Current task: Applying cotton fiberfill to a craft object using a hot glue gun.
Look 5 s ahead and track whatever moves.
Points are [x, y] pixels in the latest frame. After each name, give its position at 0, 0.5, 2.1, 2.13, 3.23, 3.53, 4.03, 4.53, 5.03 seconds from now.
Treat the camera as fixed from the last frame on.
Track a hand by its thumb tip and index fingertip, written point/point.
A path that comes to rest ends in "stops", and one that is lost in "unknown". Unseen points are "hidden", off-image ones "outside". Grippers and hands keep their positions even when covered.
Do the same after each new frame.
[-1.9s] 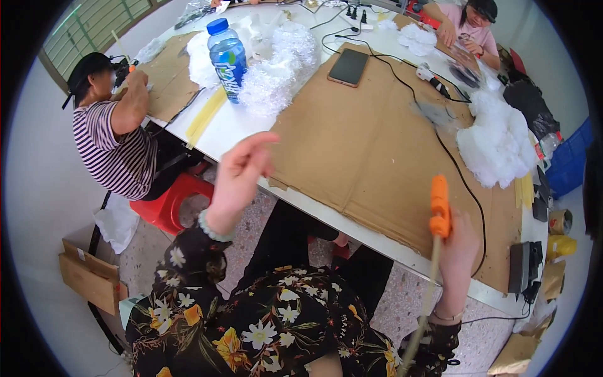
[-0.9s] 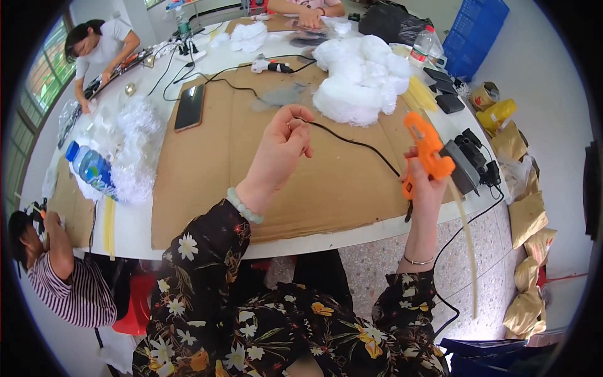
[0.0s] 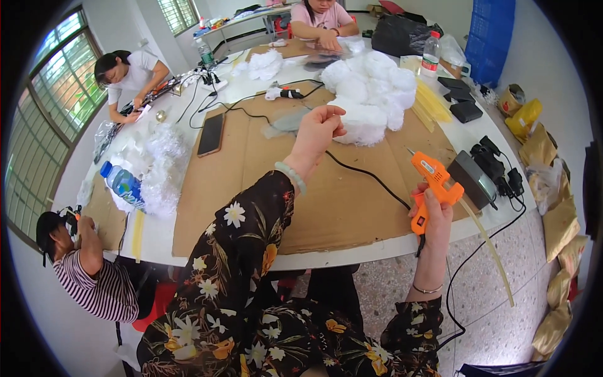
orange hot glue gun: [435, 178] [433, 177] [451, 177] [449, 175] [432, 187] [426, 192] [423, 196] [420, 197] [413, 207]
white fluffy fabric piece: hidden hidden hidden hidden [352, 117] [350, 118] [340, 115] [341, 118] [342, 125]
left hand: [339, 117]/[344, 115] [330, 110]/[330, 97] [351, 99]/[353, 95] [349, 100]/[351, 95] [332, 118]/[335, 112] [330, 110]/[330, 107] [326, 97]/[323, 97] [333, 98]/[331, 75] [343, 109]/[355, 93]
right hand: [430, 190]/[423, 184] [428, 187]/[421, 183] [442, 183]/[436, 179] [440, 182]/[434, 180] unknown

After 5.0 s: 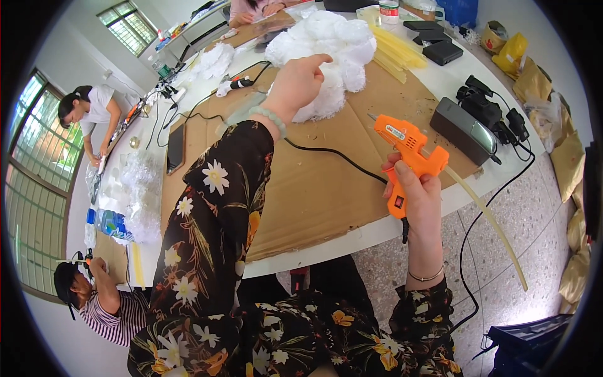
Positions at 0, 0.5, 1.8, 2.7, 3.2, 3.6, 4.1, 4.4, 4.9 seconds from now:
orange hot glue gun: [411, 146] [413, 148] [368, 64] [368, 82] [381, 84] [375, 75] [366, 76] [359, 79] [360, 79]
white fluffy fabric piece: [322, 94] [322, 93] [324, 84] [259, 69] [207, 90] [260, 172] [266, 196] [267, 195] [257, 213]
left hand: [319, 78]/[327, 61] [316, 71]/[322, 57] [330, 86]/[328, 65] [220, 51]/[211, 49] [190, 65]/[183, 63] [249, 165]/[252, 153] [244, 216]/[240, 206] [250, 209]/[249, 202] [240, 230]/[239, 216]
right hand: [401, 163]/[391, 156] [403, 163]/[394, 157] [360, 65]/[355, 70] [358, 84]/[356, 85] [370, 86]/[367, 89] [364, 79]/[362, 77] [356, 83]/[354, 83] [352, 86]/[351, 86] [352, 87]/[350, 87]

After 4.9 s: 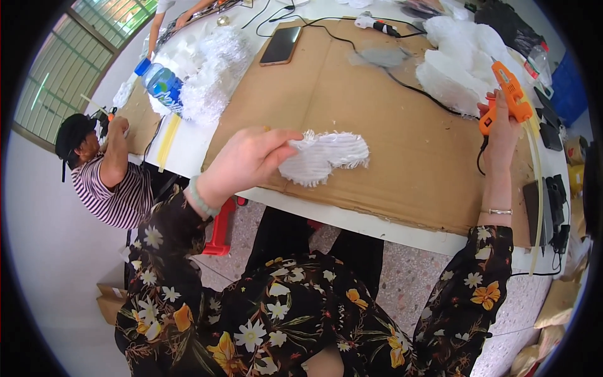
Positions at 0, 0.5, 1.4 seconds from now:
white fluffy fabric piece: [322, 155] [318, 142] [318, 142]
left hand: [288, 163]/[296, 145] [303, 111]/[305, 105] [410, 300]/[441, 282]

